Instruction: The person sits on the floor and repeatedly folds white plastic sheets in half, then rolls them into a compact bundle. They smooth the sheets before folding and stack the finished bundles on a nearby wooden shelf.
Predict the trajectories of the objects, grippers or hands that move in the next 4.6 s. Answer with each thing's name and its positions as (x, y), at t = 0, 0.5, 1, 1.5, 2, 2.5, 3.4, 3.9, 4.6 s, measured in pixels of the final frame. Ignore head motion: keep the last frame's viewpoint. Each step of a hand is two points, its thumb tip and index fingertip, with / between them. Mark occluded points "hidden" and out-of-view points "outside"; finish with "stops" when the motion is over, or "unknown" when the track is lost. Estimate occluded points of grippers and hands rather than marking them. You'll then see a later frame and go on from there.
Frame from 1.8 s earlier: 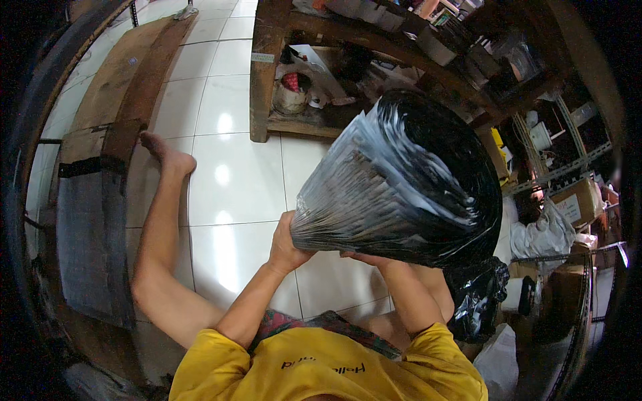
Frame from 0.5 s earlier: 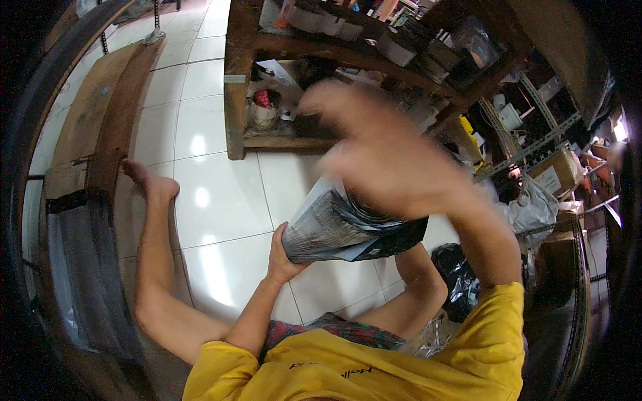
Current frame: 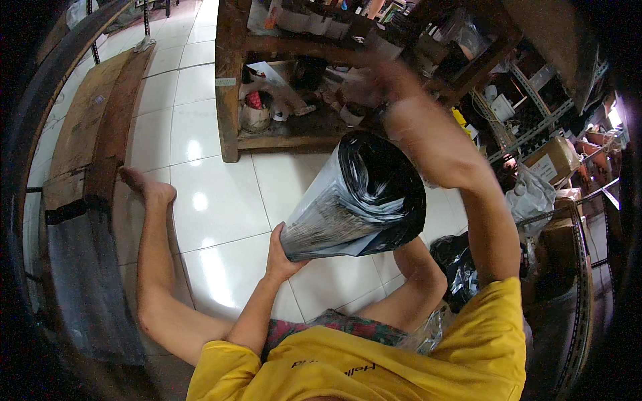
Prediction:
stack of white plastic mailer bags with black strip: (353, 206) (344, 214) (349, 203) (338, 207) (347, 201) (345, 201) (345, 204) (340, 201) (343, 196)
right hand: (346, 135)/(340, 85) (287, 145)/(272, 89) (351, 122)/(331, 67) (296, 149)/(296, 85) (332, 104)/(330, 73) (346, 172)/(344, 85) (321, 112)/(322, 49) (318, 133)/(308, 68) (346, 137)/(339, 72)

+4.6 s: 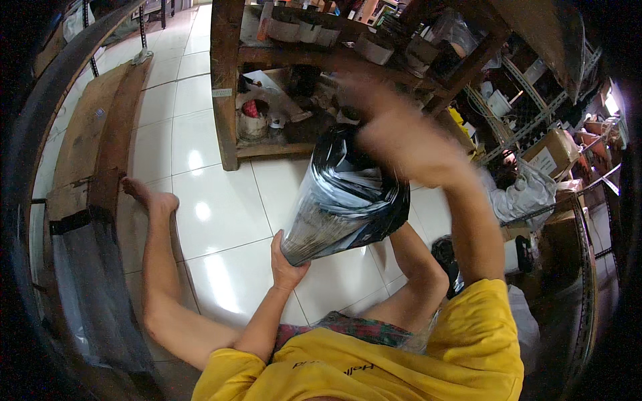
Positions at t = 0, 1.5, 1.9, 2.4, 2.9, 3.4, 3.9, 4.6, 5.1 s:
stack of white plastic mailer bags with black strip: (344, 200) (339, 202) (321, 198) (293, 239) (313, 244) (308, 246) (291, 251) (296, 248) (296, 248)
left hand: (309, 259)/(279, 231) (305, 255)/(275, 228) (306, 253)/(292, 232) (306, 255)/(283, 242) (330, 252)/(304, 234) (322, 268)/(312, 254) (241, 252)/(227, 246) (243, 249)/(232, 242) (241, 250)/(233, 243)
right hand: (335, 141)/(327, 79) (363, 149)/(342, 79) (365, 203)/(356, 182) (305, 242)/(303, 229) (320, 239)/(317, 240) (331, 251)/(335, 245) (331, 248)/(336, 243) (346, 249)/(343, 240) (345, 248)/(341, 240)

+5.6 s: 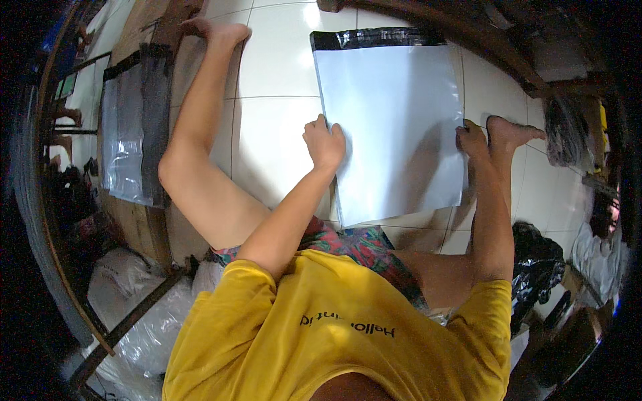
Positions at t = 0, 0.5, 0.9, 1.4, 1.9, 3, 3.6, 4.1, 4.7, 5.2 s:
stack of white plastic mailer bags with black strip: (391, 122) (392, 122) (391, 127) (386, 127) (386, 128) (400, 113) (397, 112) (406, 115) (398, 115) (384, 112)
left hand: (334, 128)/(324, 122) (335, 135)/(331, 136) (338, 176)/(338, 177) (334, 180)/(326, 178) (332, 183)/(324, 183) (357, 154)/(340, 152) (356, 149)/(344, 146) (352, 121)/(338, 121) (343, 77)/(330, 82) (360, 22)/(346, 7)
right hand: (457, 130)/(459, 120) (460, 138)/(463, 135) (456, 158)/(461, 157) (449, 164)/(453, 157) (451, 166)/(455, 157) (463, 139)/(465, 145) (464, 133)/(471, 130) (472, 113)/(476, 111) (456, 82)/(459, 83) (492, 154)/(492, 157)

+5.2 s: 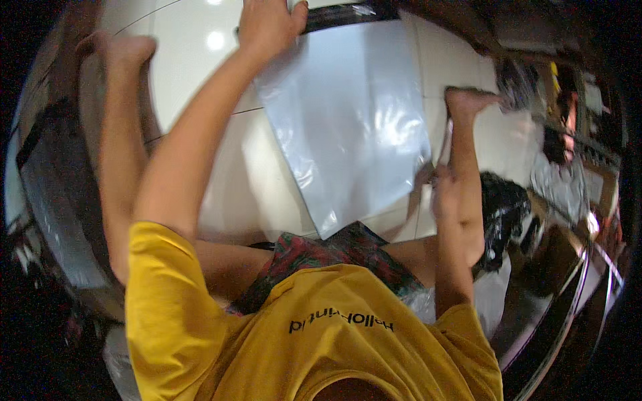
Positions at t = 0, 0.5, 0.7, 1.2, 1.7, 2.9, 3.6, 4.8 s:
stack of white plastic mailer bags with black strip: (343, 110) (345, 122) (346, 123) (347, 118) (347, 116) (335, 125) (350, 110) (354, 114)
left hand: (305, 5)/outside (326, 12)/(310, 11) (325, 12)/(310, 12) (318, 14)/outside (351, 221)/(367, 190) (339, 222)/(352, 199) (363, 213)/(373, 187) (400, 62)/(408, 39)
right hand: (460, 135)/(457, 135) (356, 223)/(353, 218) (354, 225)/(352, 221) (366, 217)/(366, 213) (389, 170)/(383, 152) (383, 180)/(397, 149) (373, 171)/(396, 138) (305, 208)/(324, 173)

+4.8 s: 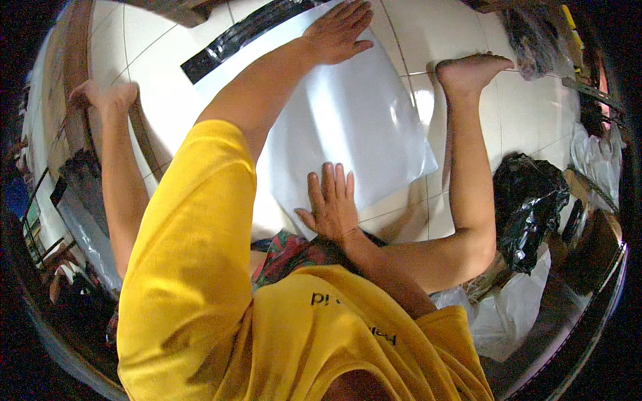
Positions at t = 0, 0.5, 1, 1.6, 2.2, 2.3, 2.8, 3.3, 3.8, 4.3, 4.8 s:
stack of white plastic mailer bags with black strip: (326, 110) (313, 110) (318, 110) (311, 109) (315, 106) (314, 110) (310, 107) (305, 111) (320, 103) (320, 109) (321, 110)
left hand: (368, 40)/(368, 11) (336, 187)/(342, 146) unknown
right hand: (299, 212)/(311, 175) (304, 212)/(317, 174) (306, 213)/(319, 175) (307, 215)/(317, 180) (318, 206)/(323, 174) (348, 165)/(361, 132) (386, 83)/(394, 65) (379, 94)/(384, 73) (391, 86)/(394, 69) (371, 48)/(368, 28) (345, 187)/(342, 173)

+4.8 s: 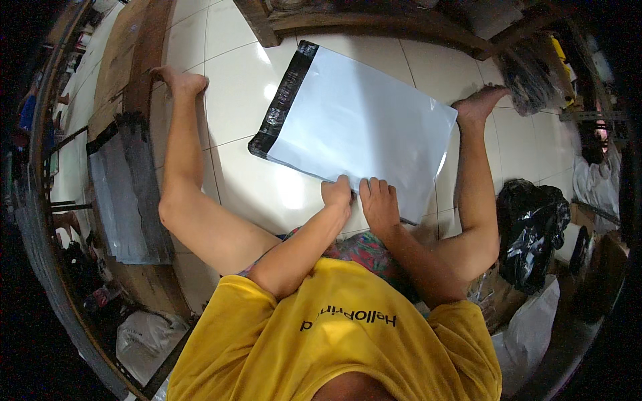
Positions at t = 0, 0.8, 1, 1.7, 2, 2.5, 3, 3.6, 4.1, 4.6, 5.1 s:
stack of white plastic mailer bags with black strip: (356, 130) (361, 126) (360, 127) (363, 135) (364, 134) (366, 132) (360, 139) (360, 142) (355, 133) (347, 159) (346, 43)
left hand: (346, 175)/(344, 177) (279, 153)/(284, 148) (276, 151)/(281, 145) (275, 139)/(275, 121) (275, 141)/(272, 123) (278, 162)/(283, 138) (280, 137)/(266, 122) (287, 138)/(282, 121) (276, 99)/(258, 105) (335, 135)/(340, 136) (366, 148)/(309, 82)
right hand: (368, 196)/(367, 183) (403, 207)/(400, 196) (414, 210)/(411, 198) (433, 185)/(437, 179) (418, 200)/(419, 175) (422, 196)/(424, 171) (423, 176)/(440, 156) (433, 165)/(446, 147) (375, 164)/(369, 123) (361, 165)/(360, 160) (338, 185)/(354, 98)

